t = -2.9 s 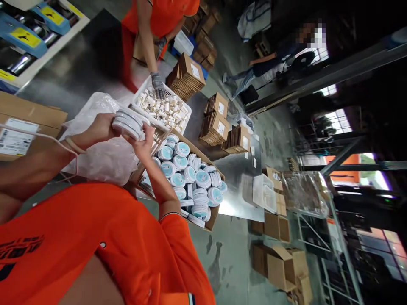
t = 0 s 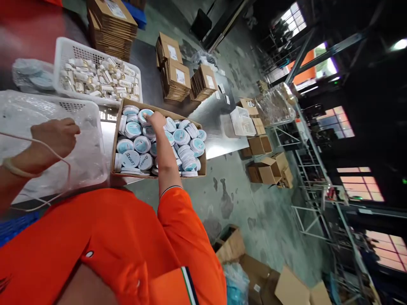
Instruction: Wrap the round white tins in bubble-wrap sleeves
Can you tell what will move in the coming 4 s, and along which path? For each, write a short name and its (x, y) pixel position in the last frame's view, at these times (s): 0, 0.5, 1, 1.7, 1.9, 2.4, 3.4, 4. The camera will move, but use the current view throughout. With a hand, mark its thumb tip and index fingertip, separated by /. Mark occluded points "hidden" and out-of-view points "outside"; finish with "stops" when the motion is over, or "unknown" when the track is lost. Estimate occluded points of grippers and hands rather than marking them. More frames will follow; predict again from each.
stack of round white tins: (146, 118) (149, 128) (83, 122) (11, 74) (10, 53) (8, 54) (1, 56) (1, 56)
clear bubble-wrap sleeve: (67, 148) (61, 151) (66, 155) outside outside outside stops
clear bubble-wrap sleeve: hidden hidden hidden hidden hidden (75, 119) (94, 127) (97, 142)
left hand: (73, 136)/(78, 135) (74, 136)/(81, 134) (80, 135)/(78, 124) outside outside (31, 58)/(25, 48) (68, 110)/(54, 99) (103, 136)/(94, 131)
right hand: (146, 114)/(154, 117) (146, 129)/(157, 124) (85, 134)/(97, 114) (99, 115)/(97, 110) (95, 125)/(92, 118) (84, 97)/(85, 102) (108, 123)/(115, 130) (106, 129)/(119, 136)

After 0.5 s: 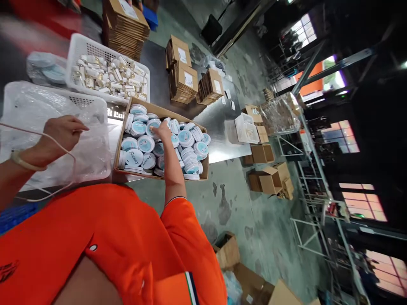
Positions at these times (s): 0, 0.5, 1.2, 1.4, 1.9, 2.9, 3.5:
stack of round white tins: (155, 128) (93, 118) (30, 67) (30, 47) (28, 47) (22, 49) (22, 49)
clear bubble-wrap sleeve: (70, 144) (75, 148) (4, 47) (8, 30) (4, 32) stops
clear bubble-wrap sleeve: hidden hidden hidden hidden (84, 114) (103, 123) (104, 138)
left hand: (83, 130)/(89, 129) (88, 130)/(87, 119) (20, 53)/(12, 39) (15, 45)/outside (49, 53)/(44, 43) (79, 105)/(67, 93) (111, 133)/(103, 127)
right hand: (152, 129)/(163, 125) (94, 130)/(107, 110) (108, 112)/(107, 107) (103, 121)/(101, 115) (96, 93)/(95, 98) (116, 120)/(123, 127) (114, 127)/(126, 134)

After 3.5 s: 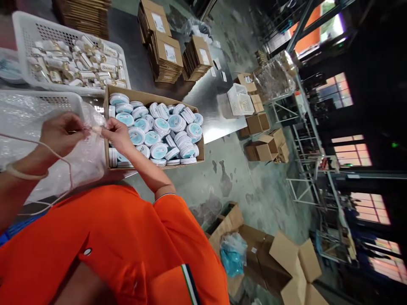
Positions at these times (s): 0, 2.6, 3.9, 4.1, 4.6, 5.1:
clear bubble-wrap sleeve: (86, 140) outside hidden outside stops
stack of round white tins: hidden hidden (191, 120) (182, 126) (131, 106) (51, 118)
left hand: (91, 132)/(81, 128) outside unknown
right hand: (94, 124)/(109, 130) (50, 111)/(23, 103) (185, 117)/(189, 121) (176, 122)/(187, 122) (136, 116)/(139, 102) (71, 131)/(66, 109)

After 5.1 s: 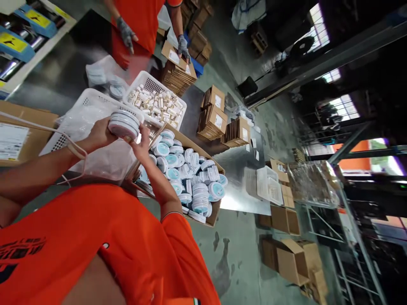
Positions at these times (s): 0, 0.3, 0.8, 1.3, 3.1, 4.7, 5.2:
stack of round white tins: (125, 125) (125, 128) (117, 99) hidden (122, 87) stops
clear bubble-wrap sleeve: (115, 148) (116, 150) (117, 95) hidden (122, 86) stops
clear bubble-wrap sleeve: hidden hidden hidden hidden (136, 143) hidden (121, 145)
right hand: (127, 137)/(135, 123) (127, 137)/(131, 128) (147, 125)/(150, 116) (145, 140)/(143, 139) (150, 137)/(151, 145) (180, 142)/(182, 144) (179, 149)/(182, 145)

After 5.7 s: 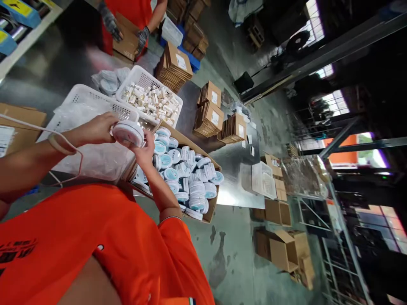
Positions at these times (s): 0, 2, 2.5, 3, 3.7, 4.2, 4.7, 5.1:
stack of round white tins: (128, 133) (90, 75) stops
clear bubble-wrap sleeve: (105, 148) (90, 73) stops
stack of round white tins: hidden hidden (169, 139) (163, 143) (167, 132) (152, 129) (109, 116) (117, 118)
clear bubble-wrap sleeve: hidden (125, 134) (102, 140) (103, 147) (85, 131) (88, 135) (98, 145) (106, 142)
left hand: (115, 139)/(120, 131) (116, 136)/(110, 117) (105, 154)/(92, 147) (110, 141)/(108, 132) (83, 118)/(80, 117) (75, 125)/(77, 127) (98, 123)/(102, 114) (108, 128)/(116, 113)

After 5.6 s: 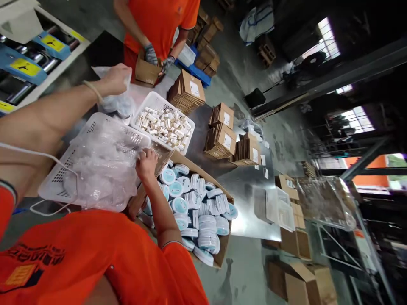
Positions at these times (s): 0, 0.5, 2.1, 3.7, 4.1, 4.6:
stack of round white tins: (123, 128) (115, 105) stops
clear bubble-wrap sleeve: (114, 82) (111, 101) stops
stack of round white tins: hidden hidden (171, 181) hidden hidden (90, 118)
clear bubble-wrap sleeve: hidden (122, 143) (115, 176) (85, 85) (86, 96) (88, 118)
clear bubble-wrap sleeve: hidden hidden hidden (106, 150) (110, 139) (132, 163)
left hand: (126, 83)/(130, 74) (116, 124)/(117, 119) (116, 162)/(119, 150) (101, 102)/(89, 86) (108, 105)/(106, 97) (129, 160)/(125, 147)
right hand: (141, 156)/(140, 152) (141, 155)/(140, 156) (171, 172)/(173, 174) (116, 163)/(118, 144) (117, 144)/(121, 149) (138, 166)/(140, 161)

